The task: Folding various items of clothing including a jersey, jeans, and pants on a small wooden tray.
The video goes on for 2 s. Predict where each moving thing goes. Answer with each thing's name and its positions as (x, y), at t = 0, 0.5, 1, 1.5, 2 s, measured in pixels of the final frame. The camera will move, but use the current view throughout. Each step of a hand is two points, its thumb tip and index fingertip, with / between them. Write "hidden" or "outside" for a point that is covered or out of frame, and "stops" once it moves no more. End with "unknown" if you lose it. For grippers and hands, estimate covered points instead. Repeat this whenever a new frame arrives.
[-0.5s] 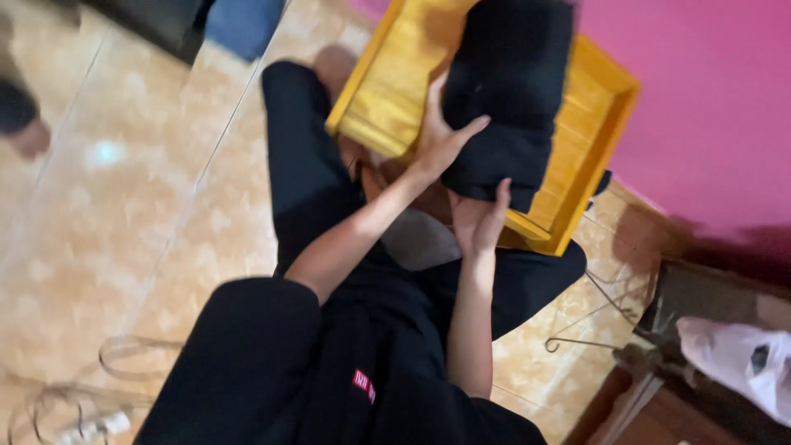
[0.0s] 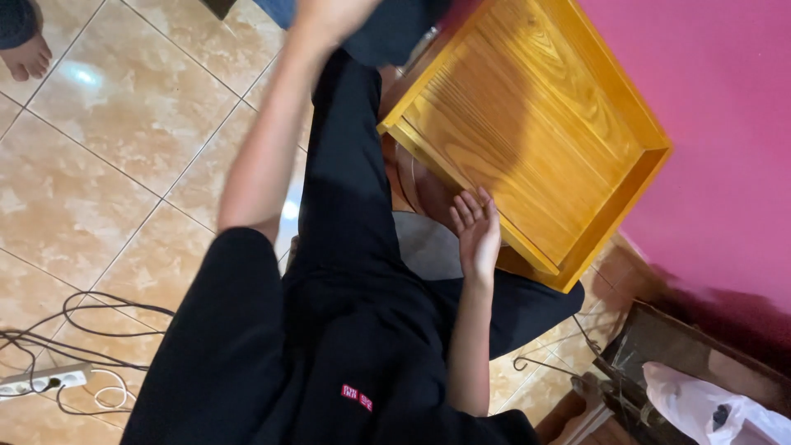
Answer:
folded black pants: (421, 75) (283, 9) (348, 4) (356, 14) (356, 14)
right hand: (494, 202)/(480, 188) (485, 198)/(475, 191) (490, 194)/(475, 193) (501, 209)/(486, 199) (639, 313)/(630, 301)

